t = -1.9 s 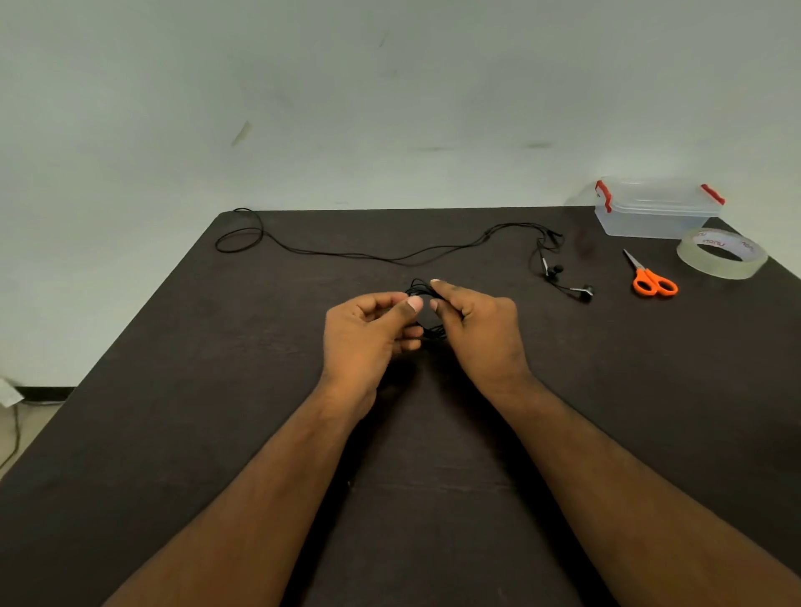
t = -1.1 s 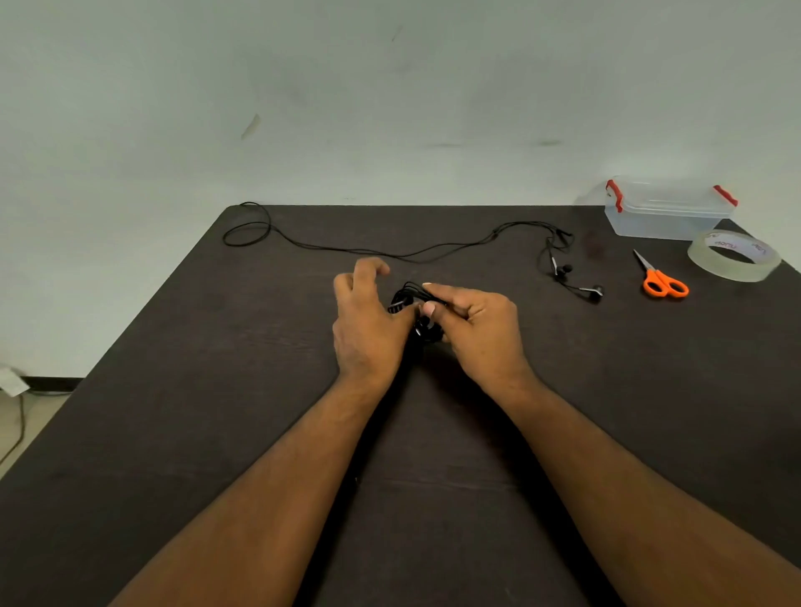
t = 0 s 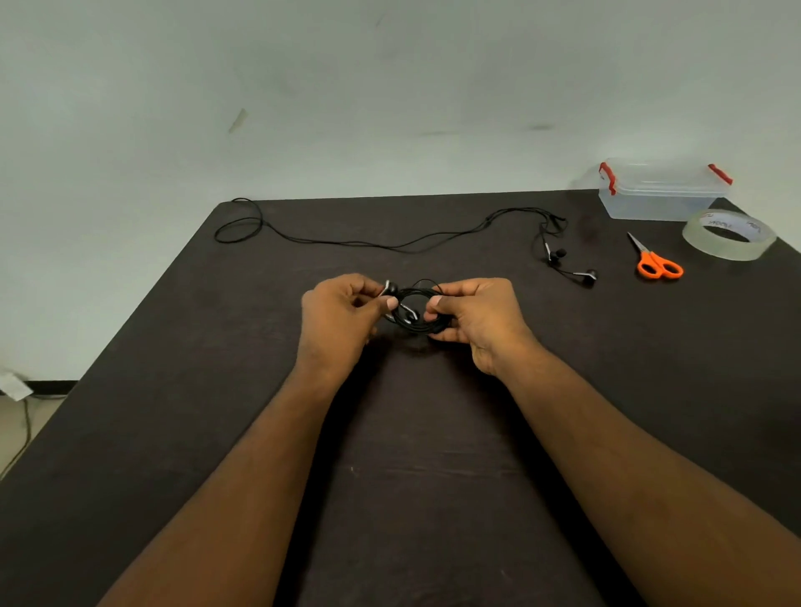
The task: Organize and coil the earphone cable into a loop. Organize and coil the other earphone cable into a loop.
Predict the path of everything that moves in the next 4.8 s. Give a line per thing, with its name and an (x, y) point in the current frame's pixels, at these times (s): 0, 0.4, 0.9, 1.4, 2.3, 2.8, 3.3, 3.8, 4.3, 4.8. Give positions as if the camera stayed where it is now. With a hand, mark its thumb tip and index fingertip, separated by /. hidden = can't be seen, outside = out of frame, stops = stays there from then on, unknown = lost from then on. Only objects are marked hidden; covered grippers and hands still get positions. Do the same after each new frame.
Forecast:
black wired earphones: (416, 309) (425, 309) (415, 318) (453, 325) (438, 322) stops
black wired earphones: (398, 245) (398, 245) (398, 245) (398, 245) (398, 245) (321, 239) (329, 246) (272, 193) (241, 116) (333, 146)
left hand: (391, 297)/(389, 295) (418, 295)/(416, 290) (399, 299)/(397, 309) (447, 306)/(415, 315) (441, 266)/(432, 286) (257, 239)/(259, 233) (247, 236)/(257, 241) (145, 203)/(159, 192) (69, 124)/(85, 157) (196, 188)/(188, 173)
right hand: (430, 304)/(431, 295) (433, 301)/(427, 291) (420, 306)/(411, 292) (469, 303)/(460, 294) (477, 284)/(491, 315) (325, 240)/(324, 240) (335, 239)/(339, 244) (299, 180)/(295, 192) (284, 108)/(285, 115) (385, 138)/(382, 141)

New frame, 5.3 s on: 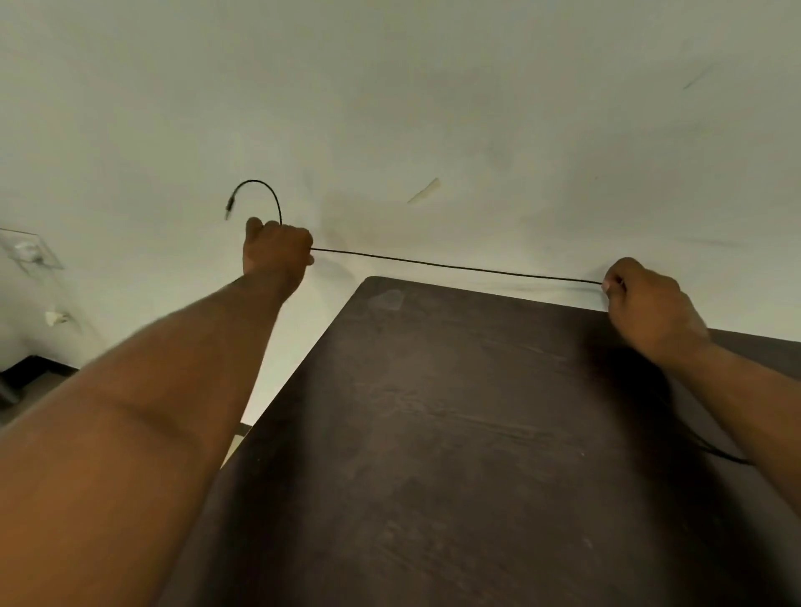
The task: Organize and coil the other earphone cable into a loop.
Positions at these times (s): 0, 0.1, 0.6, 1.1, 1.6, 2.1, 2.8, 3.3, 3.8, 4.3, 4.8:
black wired earphones: (513, 274) (521, 271) (698, 414) outside outside outside outside outside outside outside outside
left hand: (302, 254)/(297, 257) (314, 254)/(304, 257) (436, 284)/(432, 297) outside outside/(798, 589) (670, 473)/(657, 415) (608, 430)/(599, 421) outside (599, 428)/(603, 422) outside (511, 489)/(530, 465)
right hand: (613, 280)/(612, 287) (642, 281)/(643, 289) (793, 342)/outside outside outside outside outside outside outside outside outside

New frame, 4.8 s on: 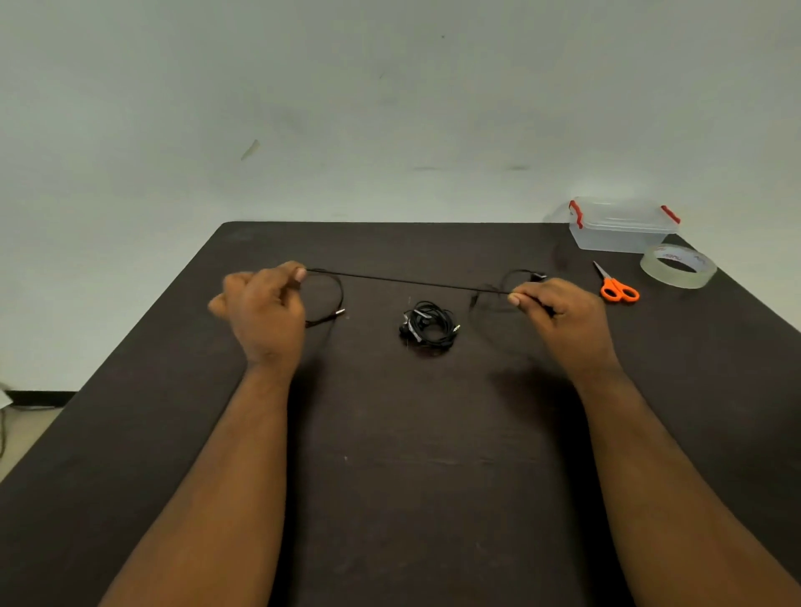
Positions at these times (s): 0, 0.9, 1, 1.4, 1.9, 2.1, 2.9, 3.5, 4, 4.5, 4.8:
black wired earphones: (419, 283) (454, 333) (456, 326) (469, 320) (459, 305) (446, 292) (463, 334) (468, 321) (469, 356) (470, 315) (474, 303)
left hand: (285, 277)/(297, 268) (434, 319)/(434, 323) (424, 313)/(426, 319) (419, 307)/(414, 264) (405, 300)/(410, 302) (372, 286)/(375, 290) (449, 329)/(446, 327) (428, 321)/(428, 315) (428, 324)/(426, 323) (429, 324)/(430, 324) (395, 308)/(391, 307)
right hand: (517, 289)/(515, 287) (459, 338)/(464, 340) (470, 336)/(478, 339) (477, 325)/(477, 324) (506, 316)/(505, 313) (545, 303)/(545, 298) (518, 353)/(549, 270) (501, 323)/(497, 317) (524, 316)/(539, 282) (505, 315)/(504, 310) (569, 297)/(564, 299)

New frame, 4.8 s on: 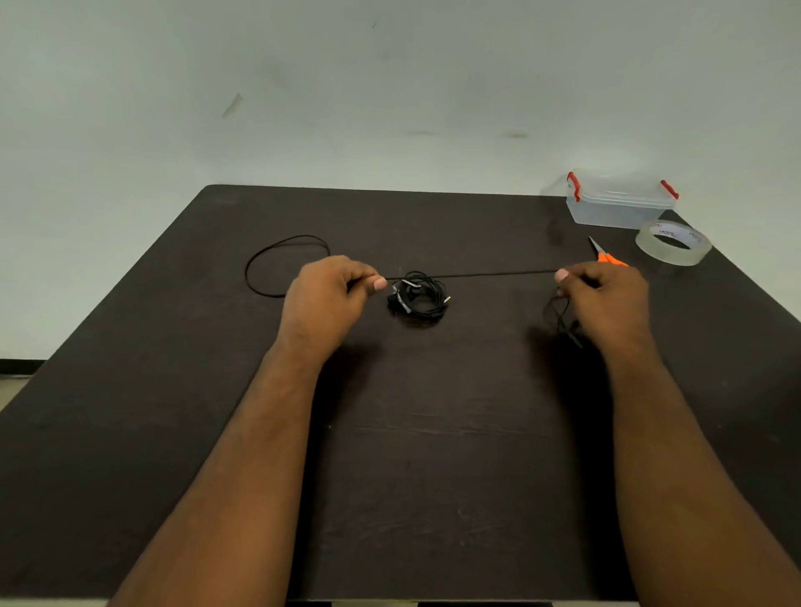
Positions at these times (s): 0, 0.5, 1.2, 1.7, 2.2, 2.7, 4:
black wired earphones: (466, 274) (445, 294) (526, 296) (507, 257) (561, 317) (523, 290) (507, 300)
left hand: (383, 276)/(380, 276) (433, 295)/(431, 296) (436, 299)/(440, 297) (353, 258)/(352, 258) (424, 287)/(424, 287) (442, 341)/(440, 346) (364, 238)/(377, 216)
right hand: (562, 270)/(557, 272) (448, 302)/(445, 282) (426, 319)/(428, 266) (547, 257)/(547, 247) (429, 298)/(426, 271) (531, 245)/(529, 238) (423, 310)/(419, 308)

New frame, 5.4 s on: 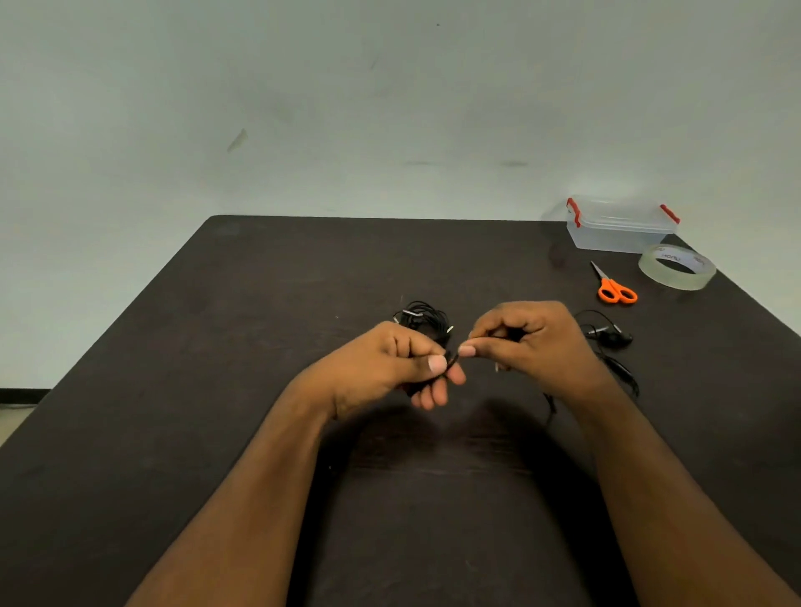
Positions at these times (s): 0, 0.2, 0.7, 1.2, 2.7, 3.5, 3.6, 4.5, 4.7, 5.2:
black wired earphones: (457, 357) (459, 374) (430, 313) (381, 308) (405, 321) (434, 349) (432, 349) (393, 316) (375, 313) (389, 326)
left hand: (443, 363)/(457, 379) (449, 385)/(468, 403) (402, 307)/(419, 303) (365, 279)/(376, 266) (382, 280)/(421, 287) (440, 325)/(459, 363) (439, 318)/(453, 360) (373, 277)/(404, 286) (343, 271)/(362, 298) (365, 271)/(358, 321)
right hand: (460, 345)/(469, 342) (457, 324)/(464, 325) (446, 318)/(444, 321) (425, 345)/(424, 350) (429, 349)/(434, 361) (464, 314)/(464, 309) (464, 311)/(460, 304) (415, 341)/(405, 326) (420, 367)/(391, 333) (430, 345)/(409, 331)

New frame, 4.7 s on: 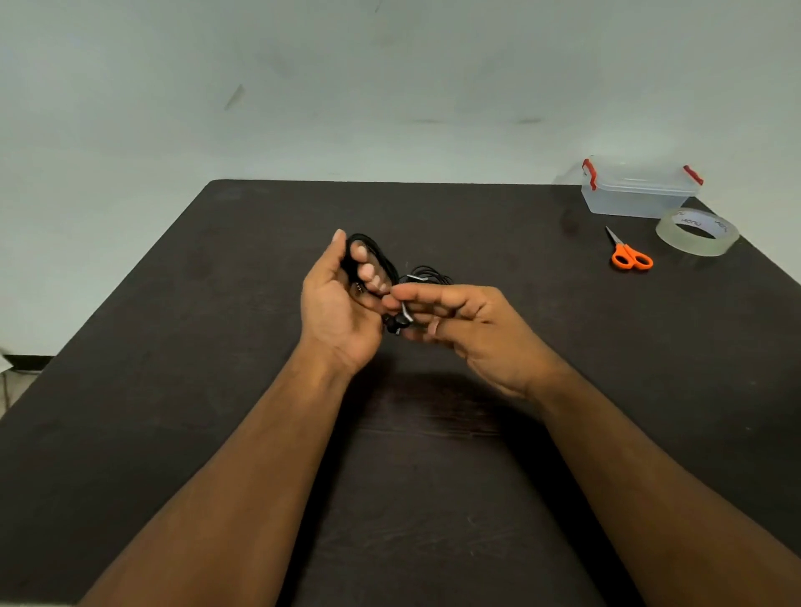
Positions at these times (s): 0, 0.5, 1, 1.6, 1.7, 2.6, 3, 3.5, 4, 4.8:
black wired earphones: (379, 275) (393, 288) (402, 291) (405, 290) (408, 291) (450, 284) (460, 287) (436, 290) (447, 288) (467, 300)
left hand: (345, 232)/(365, 258) (368, 231)/(361, 283) (372, 239)/(397, 260) (372, 241)/(397, 273) (374, 239)/(397, 276) (428, 250)/(434, 287) (472, 285)/(445, 295) (442, 285)/(435, 295) (449, 276)/(440, 279) (463, 290)/(458, 304)
right hand: (425, 331)/(395, 295) (436, 308)/(414, 293) (426, 303)/(420, 294) (424, 304)/(427, 294) (416, 313)/(421, 302) (444, 299)/(454, 269) (448, 290)/(464, 273) (448, 291)/(449, 267) (453, 280)/(453, 262) (473, 286)/(464, 268)

